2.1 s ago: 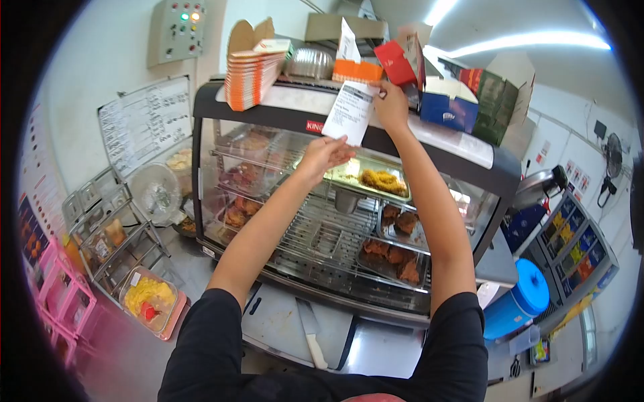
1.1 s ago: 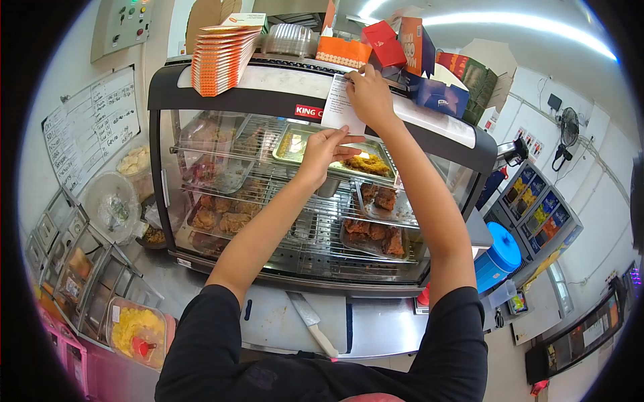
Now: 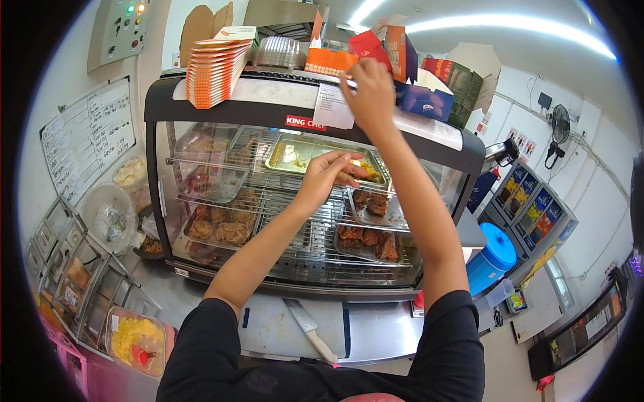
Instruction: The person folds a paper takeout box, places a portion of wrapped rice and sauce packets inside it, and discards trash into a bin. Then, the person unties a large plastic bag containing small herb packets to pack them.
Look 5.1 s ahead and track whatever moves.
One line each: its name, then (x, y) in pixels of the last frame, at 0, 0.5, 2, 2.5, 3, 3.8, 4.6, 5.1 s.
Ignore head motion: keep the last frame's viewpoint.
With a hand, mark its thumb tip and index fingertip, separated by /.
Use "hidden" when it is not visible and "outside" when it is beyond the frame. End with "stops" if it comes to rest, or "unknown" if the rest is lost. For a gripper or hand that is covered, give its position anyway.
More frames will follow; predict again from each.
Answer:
blue and white paper takeout box: (411, 60) (411, 60) (415, 61) (412, 61) (421, 67) (440, 63) (294, 188) (252, 309)
left hand: (348, 155)/(360, 158) (398, 74)/(381, 65) (414, 52)/(417, 28) (421, 56)/(415, 42) (422, 62)/(413, 55) (408, 58)/(405, 50) (291, 255)/(272, 231) (206, 346)/(207, 327)
right hand: (344, 77)/(353, 75) (388, 93)/(406, 79) (421, 59)/(416, 59) (424, 58)/(420, 60) (422, 57)/(419, 58) (476, 40)/(473, 36) (305, 305)/(295, 297) (307, 275)/(287, 262)

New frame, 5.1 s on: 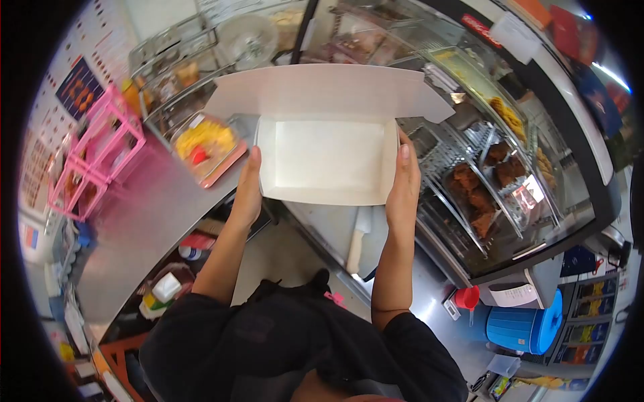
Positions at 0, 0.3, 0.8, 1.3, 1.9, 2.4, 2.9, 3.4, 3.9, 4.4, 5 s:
blue and white paper takeout box: (327, 156) (239, 205) (160, 222) (149, 185) stops
round blue lid: (548, 323) (548, 323) (548, 323) (548, 323) (548, 323) (548, 322) (571, 305) (552, 270) stops
left hand: (252, 148)/(271, 142) (180, 203)/(200, 197) (139, 234)/(150, 234) (160, 253)/(159, 250) (291, 299)/(295, 304) (355, 338)/(346, 341) (445, 335)/(436, 336) (480, 341)/(476, 337) (484, 341)/(480, 337) (478, 341)/(473, 337) (475, 342)/(471, 337)
right hand: (403, 146)/(393, 127) (269, 193)/(276, 173) (221, 287)/(225, 279) (329, 319)/(330, 333) (518, 363)/(535, 357) (559, 315)/(564, 316) (584, 306)/(590, 305) (569, 274)/(577, 262) (519, 329)/(518, 325) (516, 329)/(515, 324) (524, 340)/(514, 325)

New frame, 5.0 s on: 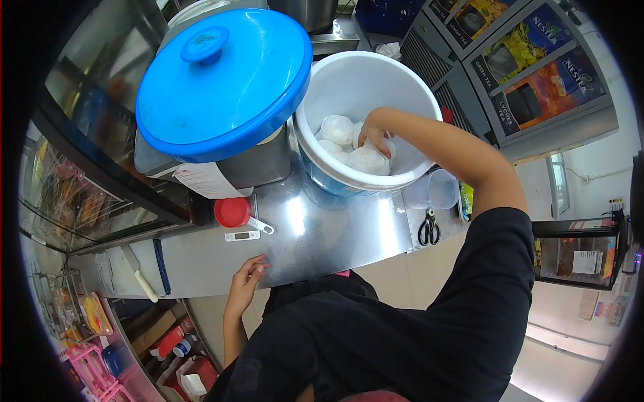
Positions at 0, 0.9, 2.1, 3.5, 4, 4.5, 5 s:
round blue lid: (223, 81) (223, 81) (321, 74) hidden hidden hidden hidden
wrapped rice portion: (368, 161) (370, 114) (209, 306) outside (137, 373) (116, 376) (115, 381)
left hand: (261, 267)/(264, 257) (274, 270)/(278, 254) (212, 271)/(227, 252) (190, 396)/(182, 385) (129, 380)/(126, 378) (114, 372)/(108, 370) (133, 384)/(131, 384)
right hand: (395, 158)/(364, 150) (388, 128)/(362, 97) (314, 56)/(317, 19) (182, 392)/(184, 385) (133, 364)/(138, 362) (109, 367)/(114, 367) (116, 382)/(112, 375)

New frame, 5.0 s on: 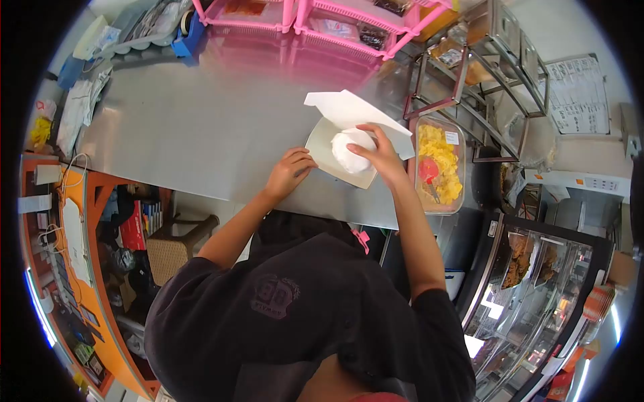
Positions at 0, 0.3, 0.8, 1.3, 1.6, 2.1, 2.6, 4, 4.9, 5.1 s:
blue and white paper takeout box: (347, 149) (341, 146) (343, 147) (335, 148) (336, 150) (336, 150) (366, 150) (342, 147) stops
wrapped rice portion: (352, 150) (323, 152) (315, 148) (322, 152) stops
small green herb packet: hidden hidden hidden hidden hidden hidden (546, 155) hidden (321, 130) (321, 130)
left hand: (310, 170)/(313, 166) (306, 170)/(312, 165) (305, 142)/(295, 121) (303, 127)/(301, 120) (283, 138)/(275, 128) (262, 225)/(253, 224) (387, 174)/(380, 177) (202, 97)/(204, 91) outside outside
right hand: (350, 148)/(359, 128) (317, 151)/(317, 137) (310, 147)/(320, 134) (547, 164)/(536, 165) (526, 132)/(523, 132) (501, 112)/(501, 113) (553, 169)/(550, 166) (322, 141)/(329, 135) (343, 159)/(343, 161) (341, 157)/(340, 156)

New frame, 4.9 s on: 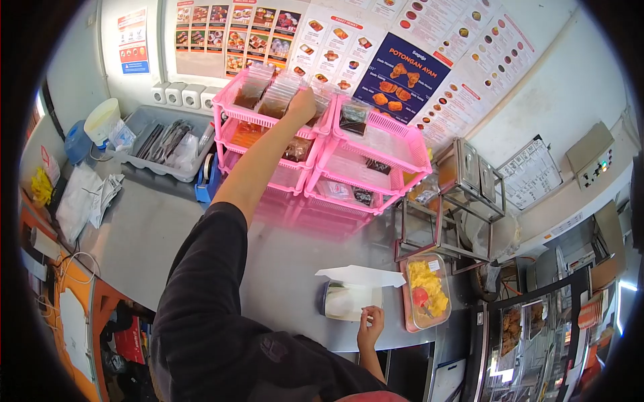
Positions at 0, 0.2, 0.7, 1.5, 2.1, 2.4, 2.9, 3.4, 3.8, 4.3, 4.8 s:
brown sauce packet: (318, 106) (319, 105) (310, 87) (326, 330) (326, 338) (344, 335) (341, 283) (334, 286) (340, 287) stops
left hand: (313, 105)/(308, 95) (313, 104)/(309, 94) (308, 92)/(308, 74) (331, 323)/(335, 297) (325, 340)/(327, 334) (342, 331)/(343, 325) (338, 318)/(338, 310) (340, 325)/(345, 310) (349, 319)/(348, 286) (337, 322)/(351, 293) (342, 305)/(334, 295)
right hand: (365, 310)/(364, 311) (363, 309)/(363, 308) (362, 313)/(365, 311) (326, 340)/(336, 328) (331, 346)/(339, 344) (352, 339)/(354, 337) (352, 283)/(352, 284) (345, 289)/(344, 286) (383, 315)/(393, 308) (378, 315)/(385, 308) (496, 269)/(492, 271)

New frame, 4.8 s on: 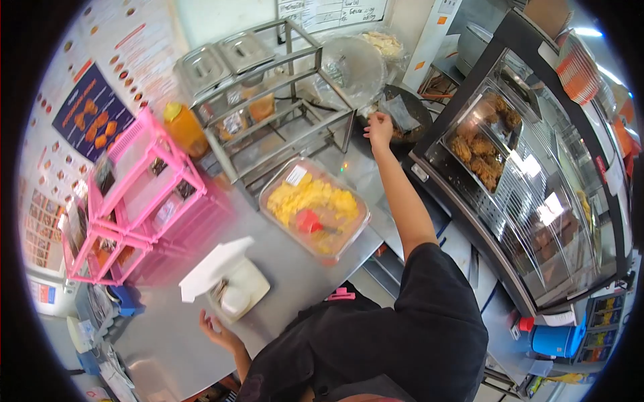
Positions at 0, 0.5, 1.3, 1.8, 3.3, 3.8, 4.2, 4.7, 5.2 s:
blue and white paper takeout box: (234, 285) (234, 285) (234, 285) (234, 285) (234, 285) (234, 285) (229, 286) (203, 293) (190, 338)
translucent tub lined with a plastic bag: (349, 72) (349, 72) (349, 72) (349, 72) (346, 62) (365, 24) (377, 4) (278, 238) (267, 324)
left hand: (213, 316)/(204, 312) (223, 320)/(215, 319) (256, 353)/(250, 358) (261, 359)/(256, 364) (274, 366)/(269, 370) (259, 352)/(251, 355) (241, 299)/(245, 299) (211, 313)/(215, 322) (201, 338)/(211, 327)
right hand: (372, 111)/(372, 115) (345, 90)/(350, 89) (330, 78)/(344, 72) (336, 77)/(336, 77) (369, 84)/(369, 86) (397, 47)/(394, 53) (451, 24)/(448, 25) (325, 167)/(321, 167) (281, 267)/(287, 259)

